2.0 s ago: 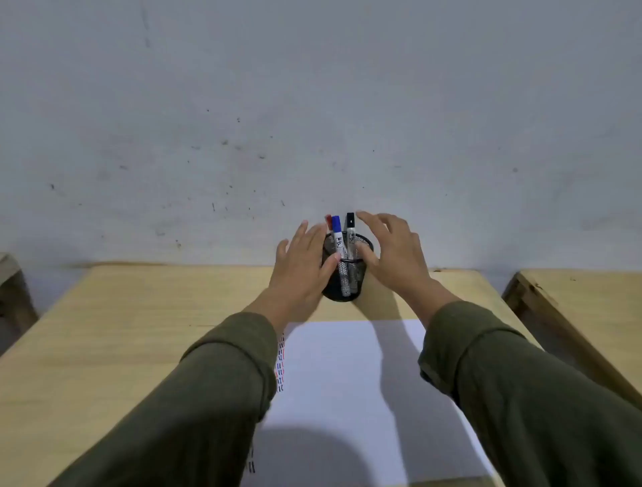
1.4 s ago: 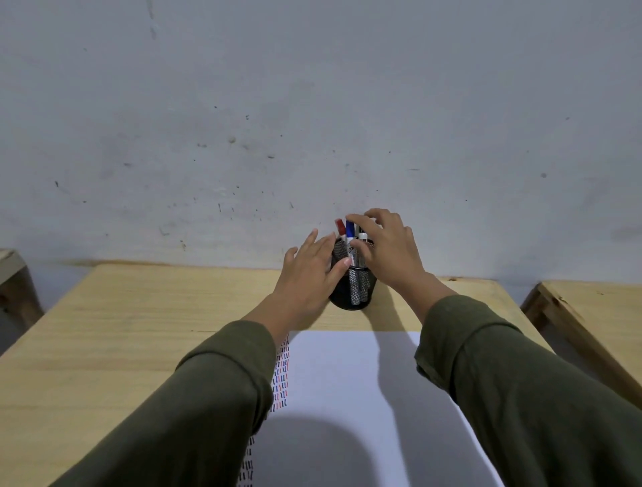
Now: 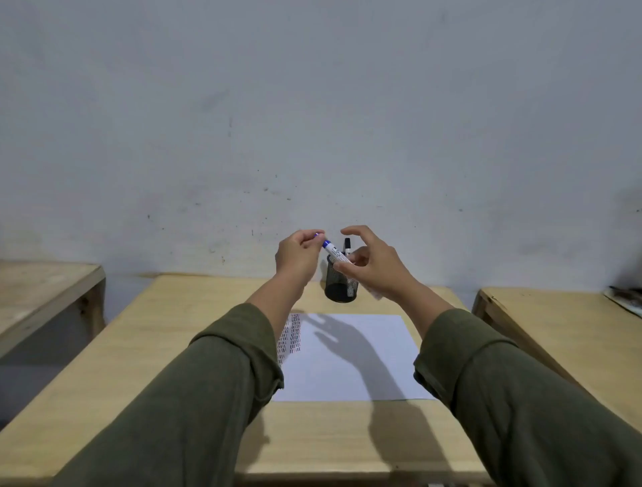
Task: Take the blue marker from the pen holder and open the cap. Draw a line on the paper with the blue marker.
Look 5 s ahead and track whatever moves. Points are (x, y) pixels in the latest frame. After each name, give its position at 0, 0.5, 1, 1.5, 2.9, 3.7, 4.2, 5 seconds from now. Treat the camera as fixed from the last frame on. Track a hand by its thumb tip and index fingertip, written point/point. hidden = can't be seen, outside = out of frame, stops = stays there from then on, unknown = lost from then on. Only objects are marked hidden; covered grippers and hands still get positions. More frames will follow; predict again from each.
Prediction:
blue marker: (343, 261) (350, 248) (349, 244) (355, 279) (327, 342) (326, 343) (333, 332) (337, 293)
blue marker cap: (324, 242) (313, 248) (312, 238) (263, 291) (260, 344) (260, 344) (262, 341) (294, 296)
left hand: (320, 234)/(326, 232) (312, 230)/(317, 250) (308, 235)/(316, 230) (269, 282)/(267, 285) (272, 356)/(238, 332) (271, 356)/(238, 332) (258, 337)/(267, 328) (290, 291)/(293, 293)
right hand: (335, 263)/(339, 235) (335, 249)/(332, 241) (341, 234)/(335, 236) (341, 273)/(334, 268) (309, 346)/(307, 346) (306, 347)/(305, 347) (312, 331)/(311, 330) (316, 292)/(313, 291)

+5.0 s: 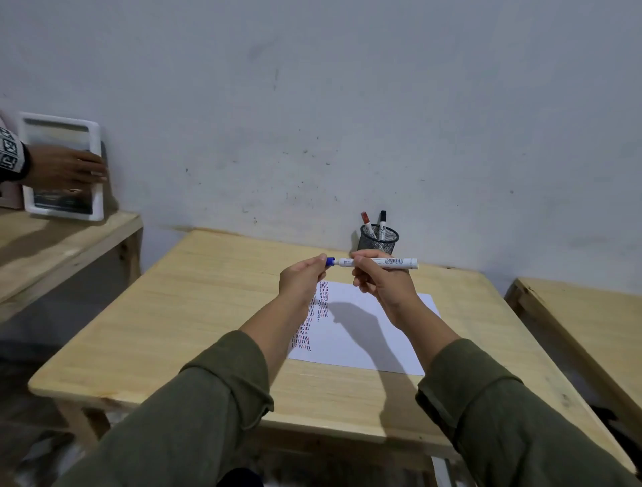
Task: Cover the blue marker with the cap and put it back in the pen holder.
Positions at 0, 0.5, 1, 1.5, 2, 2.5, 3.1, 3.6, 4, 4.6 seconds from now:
blue marker: (375, 263) (392, 261) (384, 243) (402, 194) (374, 214) (377, 221) (367, 238) stops
blue marker cap: (329, 262) (353, 258) (355, 224) (406, 167) (369, 191) (374, 195) (367, 214) (373, 213) stops
red marker: (371, 234) (371, 234) (371, 234) (371, 234) (371, 234) (371, 234) (373, 234) (375, 234) (376, 234) (386, 195)
red marker cap: (365, 217) (365, 217) (365, 217) (365, 217) (365, 217) (365, 217) (365, 217) (369, 216) (372, 215) (398, 169)
left hand: (326, 257)/(327, 259) (348, 253)/(349, 253) (352, 219)/(348, 217) (375, 205)/(369, 203) (366, 231)/(362, 223) (366, 236)/(360, 227) (365, 235)/(361, 227) (364, 235)/(361, 227) (363, 235)/(361, 228) (372, 203)/(369, 200)
right hand: (354, 260)/(351, 259) (373, 252)/(368, 255) (403, 233)/(395, 242) (397, 212)/(401, 194) (374, 226)/(374, 207) (377, 231)/(374, 190) (373, 235)/(367, 209) (380, 225)/(358, 214) (373, 226)/(368, 213) (393, 181)/(402, 157)

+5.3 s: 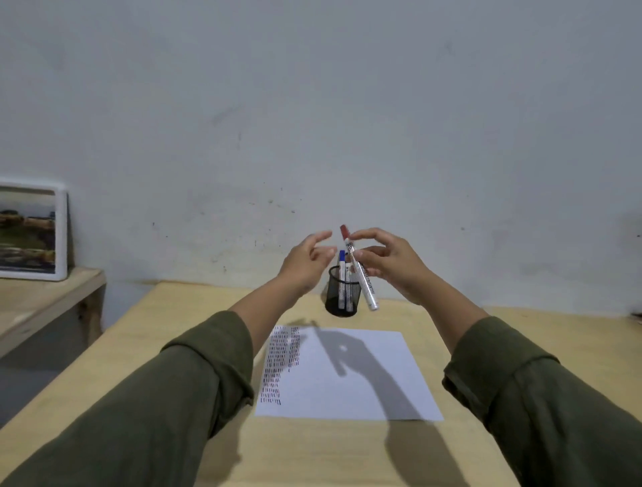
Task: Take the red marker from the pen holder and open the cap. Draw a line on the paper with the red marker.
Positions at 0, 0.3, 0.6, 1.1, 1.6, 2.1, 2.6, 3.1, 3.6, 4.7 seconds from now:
red marker: (360, 269) (360, 265) (378, 251) (371, 264) (348, 341) (335, 354) (330, 355) (328, 356) (332, 355) (346, 293)
red marker cap: (345, 232) (339, 236) (333, 239) (310, 249) (281, 309) (256, 360) (257, 362) (257, 362) hidden (306, 291)
left hand: (335, 249)/(335, 236) (325, 242)/(333, 241) (329, 235)/(331, 232) (306, 237)/(313, 244) (262, 349)/(261, 348) (267, 361)/(255, 341) (273, 370)/(249, 341) (273, 369)/(248, 340) (260, 358)/(261, 348) (304, 282)/(307, 290)
right hand: (353, 255)/(349, 240) (350, 267)/(333, 250) (367, 230)/(355, 239) (351, 248)/(342, 256) (323, 343)/(320, 338) (309, 357)/(307, 352) (309, 358)/(306, 358) (304, 361)/(303, 361) (310, 357)/(306, 355) (319, 292)/(313, 287)

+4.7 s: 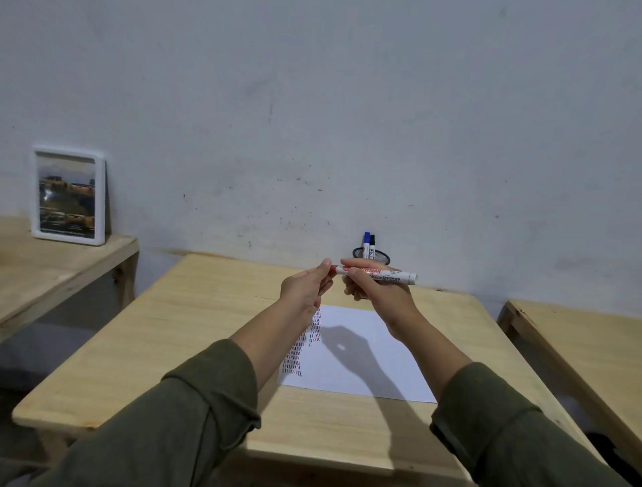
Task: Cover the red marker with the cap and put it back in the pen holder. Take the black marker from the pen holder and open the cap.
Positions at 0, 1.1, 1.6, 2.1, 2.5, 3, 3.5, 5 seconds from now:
red marker: (372, 274) (387, 249) (377, 241) (365, 259) (361, 262) stops
red marker cap: (332, 269) (399, 220) (382, 219) (367, 239) (357, 240) stops
black marker: (372, 253) (372, 253) (372, 253) (372, 253) (372, 253) (373, 260) (382, 230) (361, 289)
black marker cap: (372, 240) (372, 240) (372, 240) (372, 240) (372, 240) (376, 240) (382, 200) (320, 275)
left hand: (330, 261)/(333, 268) (360, 240)/(354, 238) (363, 253)/(354, 245) (362, 257)/(354, 247) (362, 257)/(354, 247) (362, 256)/(351, 246) (354, 219)/(355, 220) (314, 267)/(322, 263)
right hand: (346, 270)/(340, 265) (387, 249)/(404, 207) (378, 234)/(377, 209) (363, 251)/(362, 230) (377, 241)/(371, 230) (375, 249)/(376, 234) (382, 211)/(396, 198) (356, 276)/(347, 279)

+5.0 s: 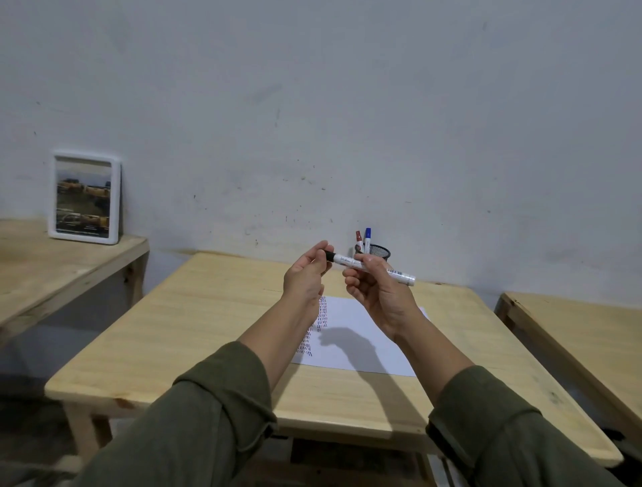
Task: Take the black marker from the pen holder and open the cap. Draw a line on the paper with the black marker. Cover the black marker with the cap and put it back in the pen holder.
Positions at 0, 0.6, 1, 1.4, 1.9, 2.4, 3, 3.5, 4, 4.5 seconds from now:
black marker: (367, 267) (373, 292) (374, 303) (374, 310) (361, 315) (356, 318) (358, 316) (362, 294) (373, 265) (379, 266)
black marker cap: (329, 256) (298, 295) (282, 315) (284, 319) (284, 319) (284, 319) (284, 319) (289, 298) (322, 264) (334, 264)
left hand: (323, 251)/(331, 246) (296, 295)/(295, 295) (287, 314)/(285, 309) (300, 319)/(275, 302) (306, 328)/(275, 309) (307, 329)/(278, 317) (298, 320)/(281, 304) (289, 288)/(290, 286) (318, 252)/(319, 258) (331, 249)/(331, 261)
right hand: (362, 256)/(355, 258) (364, 282)/(354, 281) (362, 294)/(354, 294) (350, 307)/(353, 308) (342, 311)/(342, 315) (335, 315)/(336, 318) (339, 314)/(340, 317) (347, 286)/(340, 288) (353, 258)/(346, 257) (357, 260)/(348, 258)

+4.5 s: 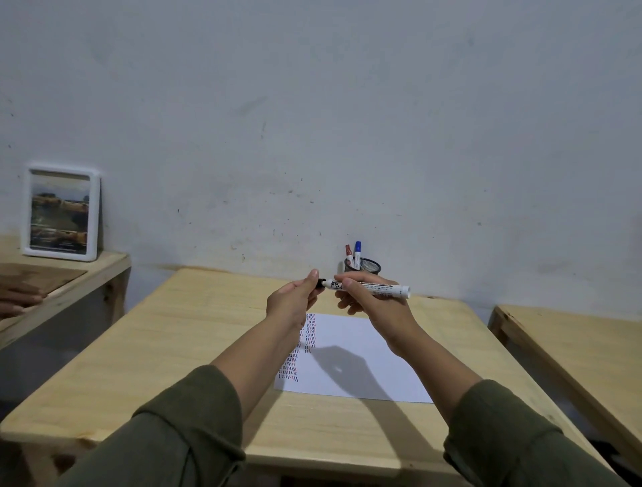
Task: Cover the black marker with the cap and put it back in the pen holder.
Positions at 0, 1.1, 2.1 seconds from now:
black marker: (366, 288) (347, 302) (369, 264)
black marker cap: (320, 284) (338, 263) (372, 242)
left hand: (317, 268)/(317, 281) (337, 255)/(340, 259) (357, 262)/(350, 256)
right hand: (344, 281)/(334, 278) (344, 285)/(334, 280) (368, 253)/(369, 231)

